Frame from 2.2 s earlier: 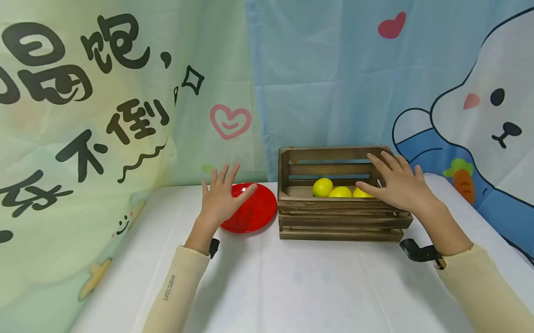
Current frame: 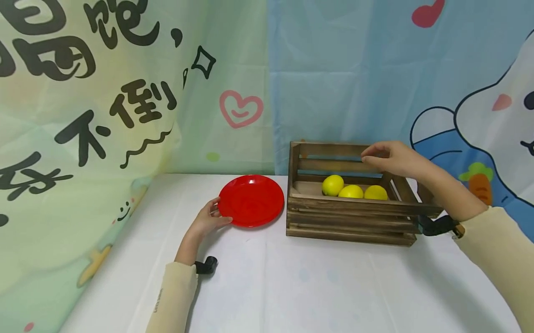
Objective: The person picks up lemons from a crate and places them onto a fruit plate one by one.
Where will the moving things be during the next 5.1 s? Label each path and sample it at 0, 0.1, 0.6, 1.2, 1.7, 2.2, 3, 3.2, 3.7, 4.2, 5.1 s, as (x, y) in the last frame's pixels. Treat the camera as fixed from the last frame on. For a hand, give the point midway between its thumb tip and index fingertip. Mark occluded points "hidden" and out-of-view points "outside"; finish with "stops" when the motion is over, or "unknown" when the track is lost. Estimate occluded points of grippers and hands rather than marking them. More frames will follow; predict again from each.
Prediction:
right hand: (368, 158) (367, 155) (357, 145) (338, 151) (329, 161) (331, 174) (334, 185) (336, 186) (335, 188) (333, 185) (329, 176)

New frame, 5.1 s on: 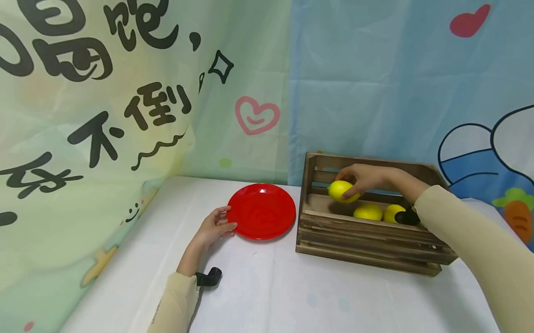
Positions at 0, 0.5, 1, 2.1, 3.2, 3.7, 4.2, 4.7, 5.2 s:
yellow lemon: (343, 191) (344, 182) (338, 174) (287, 162) (249, 180) (240, 196) (245, 210) stops
right hand: (345, 190) (347, 180) (341, 173) (294, 161) (257, 178) (249, 192) (255, 206) (256, 209) (257, 210)

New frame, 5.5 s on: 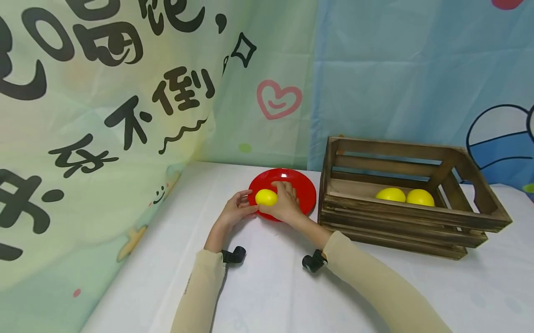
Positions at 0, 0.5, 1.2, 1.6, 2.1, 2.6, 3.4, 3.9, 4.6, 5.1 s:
right hand: (276, 194) (271, 189) (284, 172) (304, 153) (338, 127) (360, 133) (390, 157) (393, 182) (393, 199) (395, 202)

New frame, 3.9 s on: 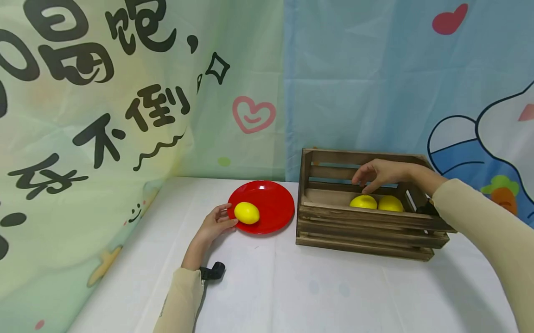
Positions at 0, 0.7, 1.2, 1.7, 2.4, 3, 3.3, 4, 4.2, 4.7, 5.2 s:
yellow lemon: (364, 203) (361, 203) (363, 205) (363, 198) (360, 189) (352, 167) (343, 162) (312, 158) (301, 159) (280, 157) (259, 164)
right hand: (364, 188) (365, 204) (368, 207) (366, 199) (365, 191) (356, 170) (348, 163) (317, 159) (308, 160) (288, 160) (268, 165)

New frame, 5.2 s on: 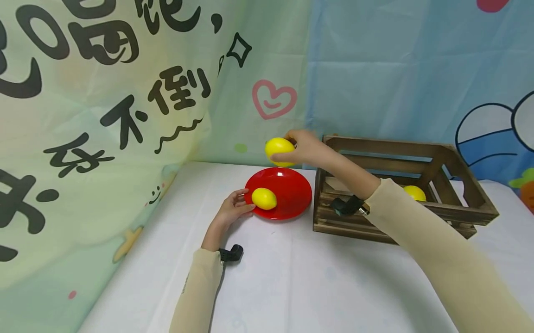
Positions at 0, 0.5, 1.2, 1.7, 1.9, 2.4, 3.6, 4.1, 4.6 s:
yellow lemon: (280, 152) (272, 168) (270, 200) (273, 203) (276, 202) (276, 201) stops
right hand: (289, 153) (280, 168) (278, 199) (282, 203) (284, 202) (286, 200) (281, 196) (286, 188) (306, 176)

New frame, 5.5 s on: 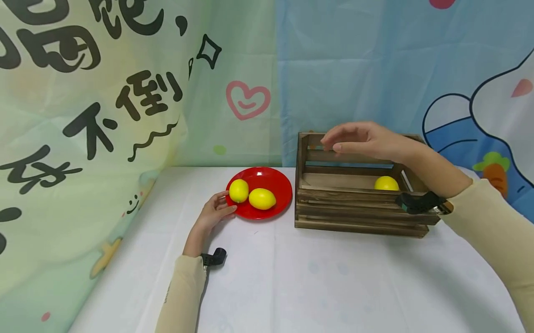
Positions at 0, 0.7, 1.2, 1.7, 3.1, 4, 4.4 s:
yellow lemon: (386, 184) (386, 184) (386, 184) (386, 184) (383, 186) (374, 183) (368, 179)
right hand: (337, 147) (370, 129) (375, 130) (369, 153) (390, 190) (379, 185) (374, 179)

